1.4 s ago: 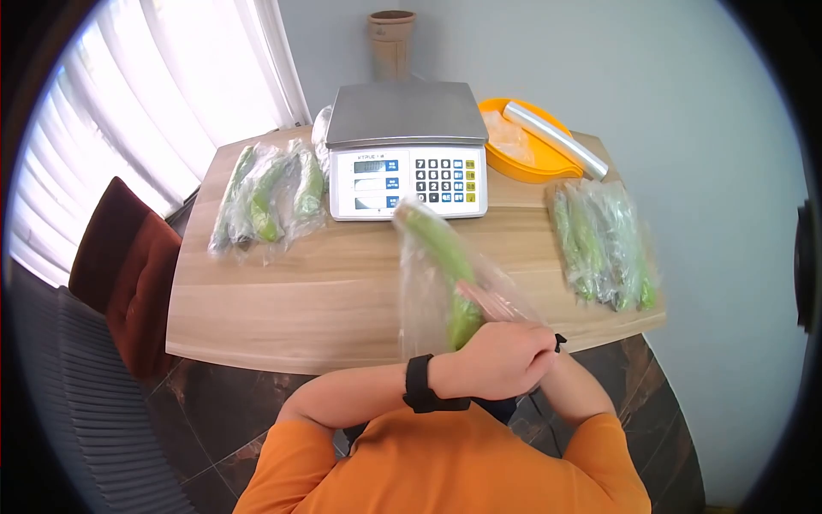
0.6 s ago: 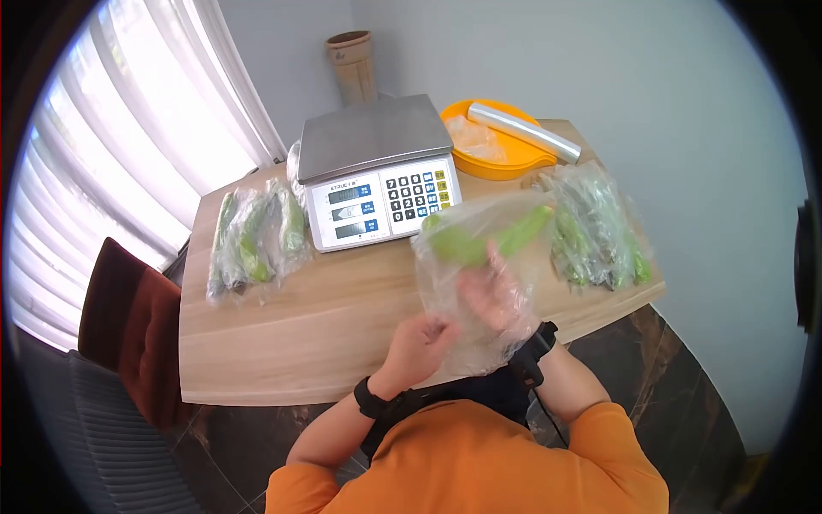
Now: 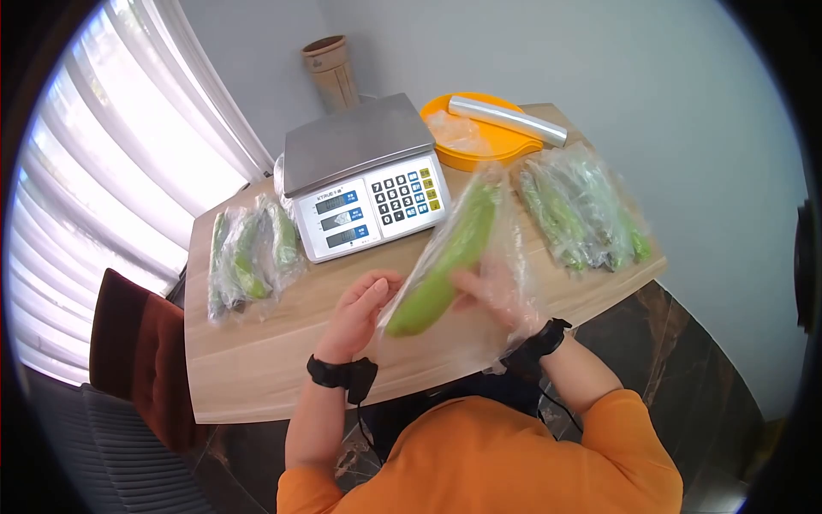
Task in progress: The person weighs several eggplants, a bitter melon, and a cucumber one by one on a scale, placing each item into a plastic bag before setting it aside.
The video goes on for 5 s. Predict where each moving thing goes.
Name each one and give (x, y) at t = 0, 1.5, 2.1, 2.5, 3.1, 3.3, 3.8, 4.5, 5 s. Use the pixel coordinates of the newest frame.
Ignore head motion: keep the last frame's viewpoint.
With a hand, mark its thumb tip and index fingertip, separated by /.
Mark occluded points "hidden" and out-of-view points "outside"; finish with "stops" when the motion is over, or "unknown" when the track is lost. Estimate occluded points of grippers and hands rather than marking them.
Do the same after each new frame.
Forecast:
long green gourd: (452, 260) (374, 281) (409, 288) (498, 254) (588, 182) (590, 189) stops
clear plastic bag: (465, 267) (400, 275) (416, 289) (495, 257) (591, 181) (592, 189) stops
long green gourd: (283, 236) (283, 236) (283, 236) (283, 236) (283, 236) (283, 236) (283, 236) (276, 224) (239, 221)
clear plastic bag: (284, 244) (284, 244) (284, 244) (284, 244) (284, 244) (284, 244) (284, 244) (281, 237) (259, 232)
left hand: (385, 285)/(398, 276) (396, 284)/(393, 266) (394, 285)/(399, 266) (400, 307)/(417, 292) (409, 296)/(415, 290) (409, 296)/(416, 291) (397, 289)/(402, 286) (288, 235)/(275, 227) (242, 253)/(243, 223)
right hand: (451, 273)/(451, 257) (451, 260)/(442, 264) (420, 283)/(420, 265) (504, 263)/(505, 228) (591, 188)/(580, 168) (590, 180)/(587, 156) (428, 284)/(417, 278) (438, 271)/(427, 262) (437, 274)/(424, 265)

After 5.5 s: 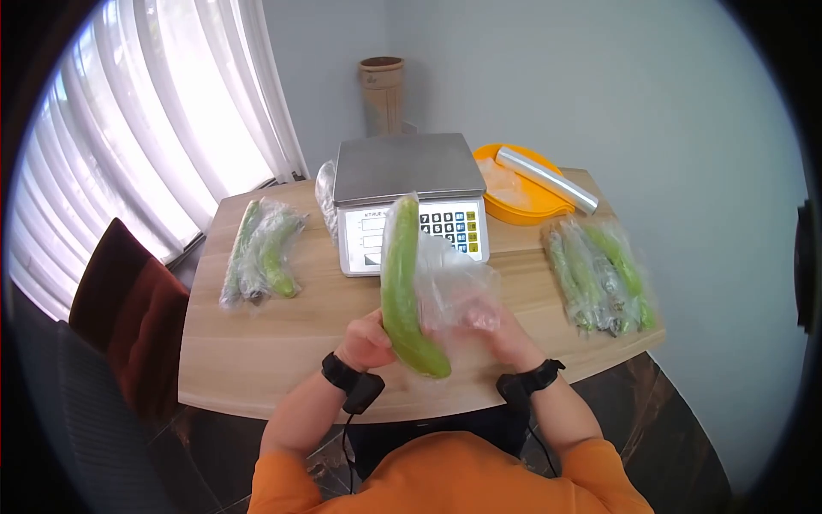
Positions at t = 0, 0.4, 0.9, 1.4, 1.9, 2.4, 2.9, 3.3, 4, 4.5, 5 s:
long green gourd: (402, 289) (412, 324) (407, 339) (406, 322) (408, 323) (405, 322) (402, 314) (409, 311) (421, 317) (433, 321) (497, 301)
clear plastic bag: (434, 285) (462, 326) (484, 318) (472, 307) (470, 307) (466, 319) (456, 318) (458, 322) (469, 334) (478, 334) (436, 297)
left hand: (380, 342)/(422, 304) (401, 326)/(428, 320) (405, 315)/(426, 318) (398, 303)/(419, 304) (398, 302)/(421, 303) (397, 306)/(417, 300) (383, 293)/(406, 281) (389, 299)/(413, 300) (376, 289)/(396, 281) (377, 294)/(391, 294) (351, 274)/(367, 268)
right hand: (471, 311)/(458, 306) (504, 303)/(501, 306) (590, 229)/(580, 230) (563, 268)/(566, 257) (503, 340)/(489, 332) (464, 368)/(453, 349) (488, 373)/(476, 370) (448, 353)/(443, 324) (440, 352)/(440, 319) (451, 353)/(455, 320) (481, 328)/(482, 302)

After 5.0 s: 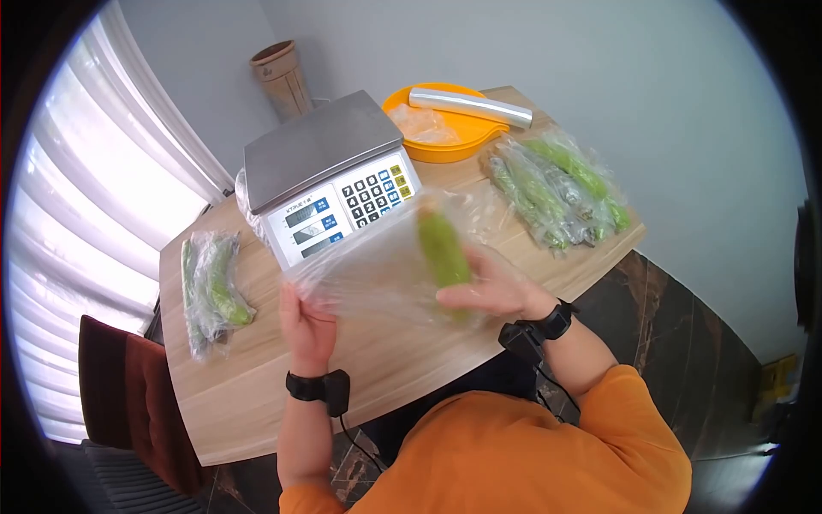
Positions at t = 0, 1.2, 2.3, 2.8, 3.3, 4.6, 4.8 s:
long green gourd: (446, 257) (499, 151) (328, 133) (338, 130) stops
clear plastic bag: (385, 270) (410, 339) (405, 339) (406, 339) (405, 327) stops
left hand: (288, 282)/(301, 269) (386, 321)/(394, 326) (384, 322)/(389, 334) (384, 322)/(394, 329) (374, 313)/(385, 315) stops
right hand: (437, 295)/(429, 264) (547, 135)/(525, 137) (369, 117)/(379, 105) (400, 129)/(405, 114) (391, 291)/(385, 296) (390, 281)/(378, 286) (390, 281)/(378, 285)

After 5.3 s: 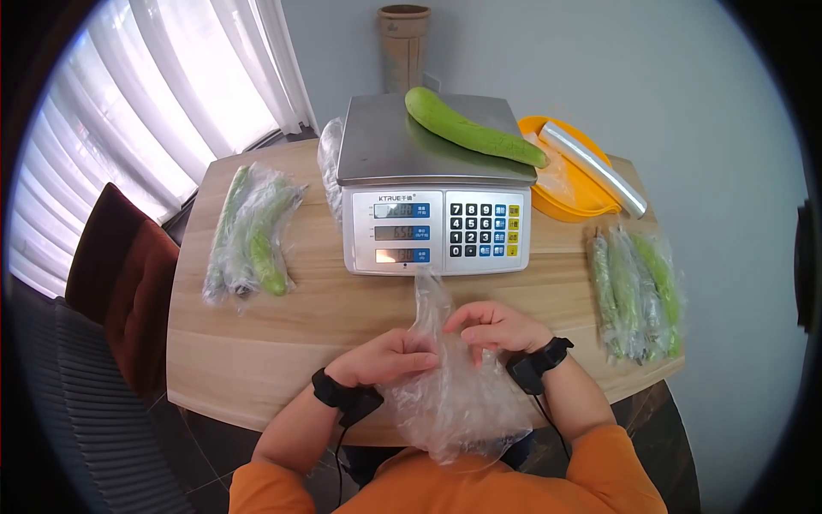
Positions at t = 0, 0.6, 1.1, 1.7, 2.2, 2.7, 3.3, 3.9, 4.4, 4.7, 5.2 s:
long green gourd: (471, 134) (471, 134) (471, 134) (471, 134) (465, 131) (474, 133) (520, 245) (496, 331) (494, 334) (444, 392) (432, 346)
clear plastic bag: (452, 383) (450, 391) (451, 391) (450, 390) (450, 394) (447, 393) (421, 371) (278, 344) (290, 345) (308, 353) (409, 367)
left hand: (435, 357)/(439, 367) (434, 362)/(437, 370) (436, 362)/(442, 369) (435, 363)/(443, 367) (434, 362)/(436, 372) (434, 363)/(437, 371) (395, 341)/(397, 348) (353, 385)/(327, 359) (268, 337)/(266, 342) (304, 331)/(296, 331) (520, 409)/(511, 401)
right hand: (464, 336)/(448, 331) (456, 343)/(442, 336) (456, 342)/(442, 335) (458, 340)/(444, 333) (475, 158)/(476, 143) (447, 139)/(455, 115) (536, 305)/(541, 256) (503, 365)/(501, 338) (502, 369)/(497, 342) (473, 455)/(462, 416) (457, 414)/(439, 380)

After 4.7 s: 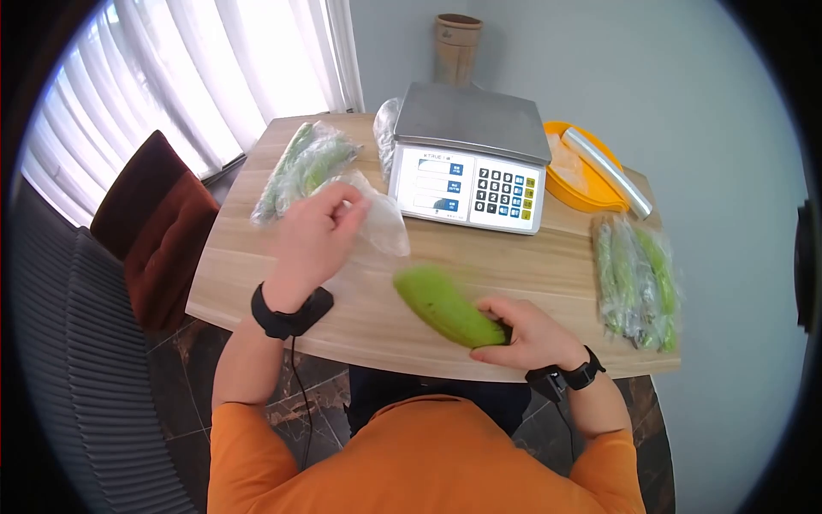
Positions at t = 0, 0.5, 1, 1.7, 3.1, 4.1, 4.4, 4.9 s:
long green gourd: (456, 315) (451, 277) (511, 244) (543, 238) (523, 241) (373, 271) (365, 267) (373, 271)
clear plastic bag: (360, 225) (436, 248) (514, 247) (547, 240) (545, 284) (443, 302) (426, 306) (432, 310)
left hand: (363, 204)/(355, 207) (522, 300)/(515, 295) (526, 322)/(532, 300) (491, 334)/(493, 327) (497, 355)/(488, 351) (387, 290)/(372, 271) (378, 291)/(360, 271) (368, 294)/(358, 277)
right hand: (477, 355)/(471, 318) (467, 318)/(455, 290) (529, 251)/(517, 223) (573, 240)/(549, 210) (548, 240)/(548, 210) (524, 304)/(533, 273) (470, 355)/(461, 322) (482, 347)/(475, 322)

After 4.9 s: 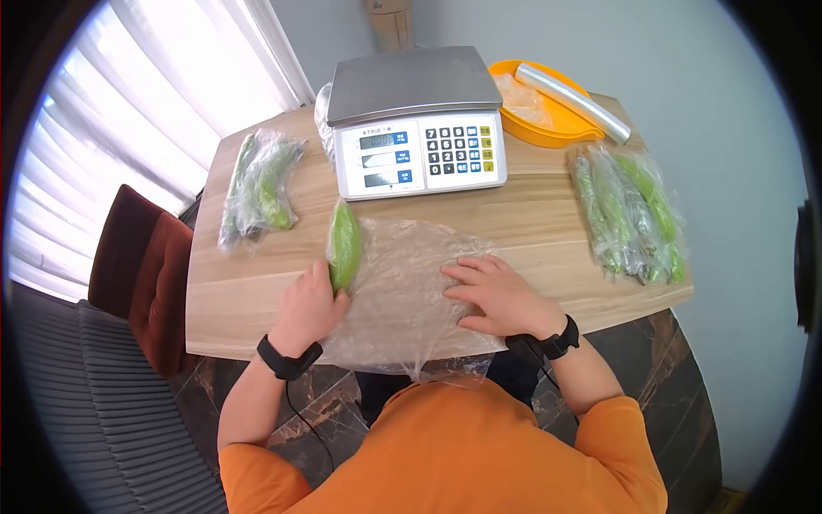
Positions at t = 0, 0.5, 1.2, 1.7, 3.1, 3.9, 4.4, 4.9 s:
long green gourd: (338, 267) (355, 293) (379, 269) (449, 284) (633, 186) (628, 178) stops
clear plastic bag: (405, 293) (407, 299) (419, 276) (451, 287) (634, 183) (628, 177) (623, 174) (620, 175)
left hand: (338, 292)/(324, 278) (362, 308)/(341, 277) (386, 277)/(365, 260) (447, 313)/(436, 280) (420, 248)/(431, 245) (419, 247)/(431, 243) unknown
right hand: (468, 321)/(453, 295) (468, 320)/(455, 296) (484, 310)/(477, 286) (475, 317)/(467, 282) (638, 219)/(641, 185) (622, 202)/(638, 178) (630, 192)/(644, 172) (612, 202)/(626, 167)

